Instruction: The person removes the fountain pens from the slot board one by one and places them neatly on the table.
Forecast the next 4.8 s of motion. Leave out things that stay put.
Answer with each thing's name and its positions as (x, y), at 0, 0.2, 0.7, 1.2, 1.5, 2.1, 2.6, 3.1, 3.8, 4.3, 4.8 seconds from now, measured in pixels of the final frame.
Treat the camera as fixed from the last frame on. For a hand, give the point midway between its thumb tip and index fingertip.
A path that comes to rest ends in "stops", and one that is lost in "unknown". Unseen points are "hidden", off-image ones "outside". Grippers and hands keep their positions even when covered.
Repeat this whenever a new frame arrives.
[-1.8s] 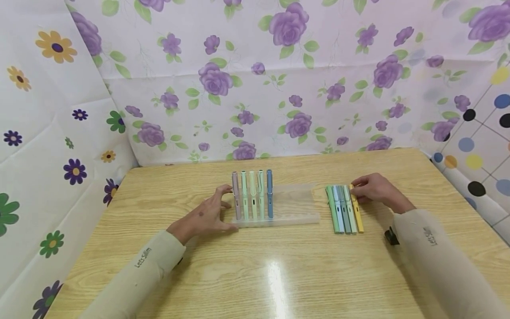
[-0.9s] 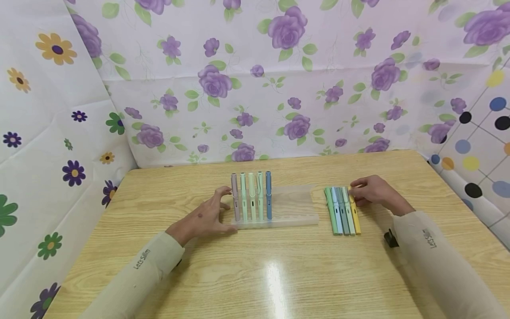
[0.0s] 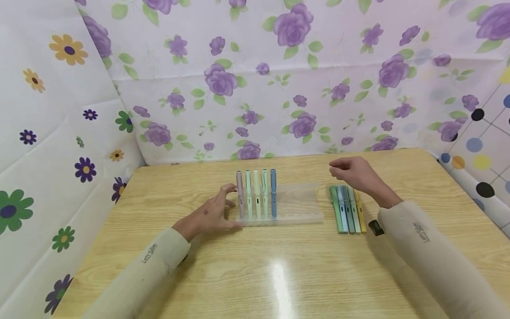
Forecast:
dark blue fountain pen: (274, 193) (274, 193) (274, 193) (274, 193) (274, 193) (274, 193) (276, 191) (286, 191) (307, 191) (326, 191) (342, 191)
right hand: (324, 167) (316, 166) (298, 168) (284, 170) (277, 171) (270, 174) (271, 172) (281, 168) (299, 168) (316, 167) (331, 165)

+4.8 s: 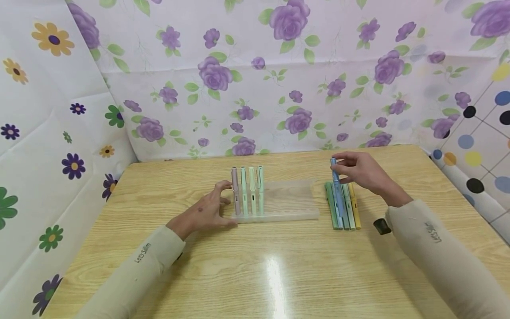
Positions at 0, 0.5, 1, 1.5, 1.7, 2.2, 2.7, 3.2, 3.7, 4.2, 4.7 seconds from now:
dark blue fountain pen: (337, 188) (348, 189) (358, 196) (363, 201) (363, 204) (363, 206) (361, 205) (360, 205) (360, 201) stops
right hand: (327, 162) (338, 165) (347, 171) (353, 178) (353, 179) (350, 183) (349, 183) (350, 183) (346, 173) (320, 167) (304, 166)

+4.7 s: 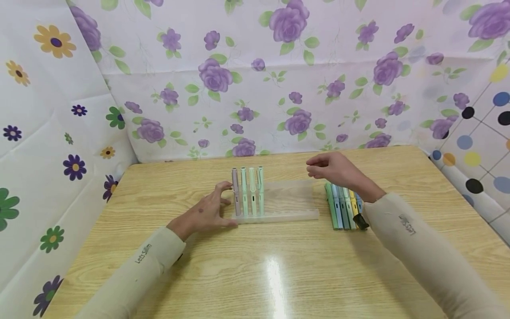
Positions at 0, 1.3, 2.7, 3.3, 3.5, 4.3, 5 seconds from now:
pale mint fountain pen: (261, 191) (261, 191) (261, 191) (263, 190) (266, 186) (287, 186) (305, 187)
right hand: (303, 167) (269, 169) (257, 171) (259, 170) (262, 165) (280, 162) (297, 162)

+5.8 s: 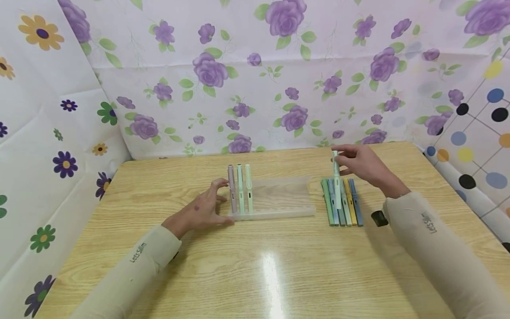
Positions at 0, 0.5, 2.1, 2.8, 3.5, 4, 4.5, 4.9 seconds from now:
pale mint fountain pen: (337, 180) (356, 183) (363, 202) (358, 196) stops
right hand: (328, 154) (348, 157) (350, 180) (354, 172) (315, 159) (293, 160) (275, 162) (263, 165)

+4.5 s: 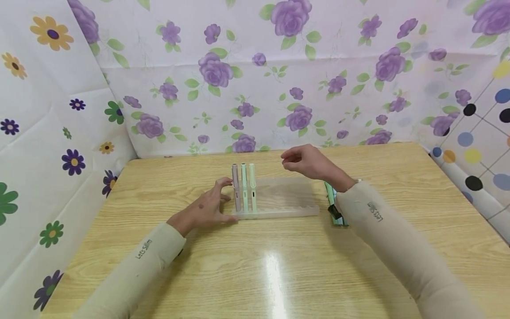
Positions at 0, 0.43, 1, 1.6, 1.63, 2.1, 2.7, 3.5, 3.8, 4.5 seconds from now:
cream fountain pen: (253, 188) (253, 188) (253, 188) (253, 188) (253, 188) (257, 184) (277, 179) (308, 173) (322, 173) (356, 181)
right hand: (280, 162) (267, 164) (255, 167) (249, 169) (249, 169) (254, 164) (276, 156) (307, 149) (318, 148) (343, 154)

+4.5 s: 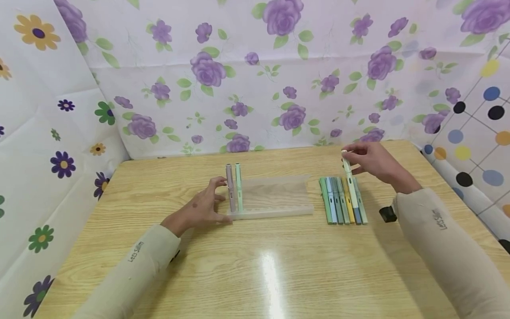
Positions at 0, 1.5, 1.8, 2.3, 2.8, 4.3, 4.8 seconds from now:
cream fountain pen: (350, 179) (368, 199) (366, 200) stops
right hand: (337, 152) (357, 179) (354, 178) (355, 177) (344, 162) (253, 168) (239, 167)

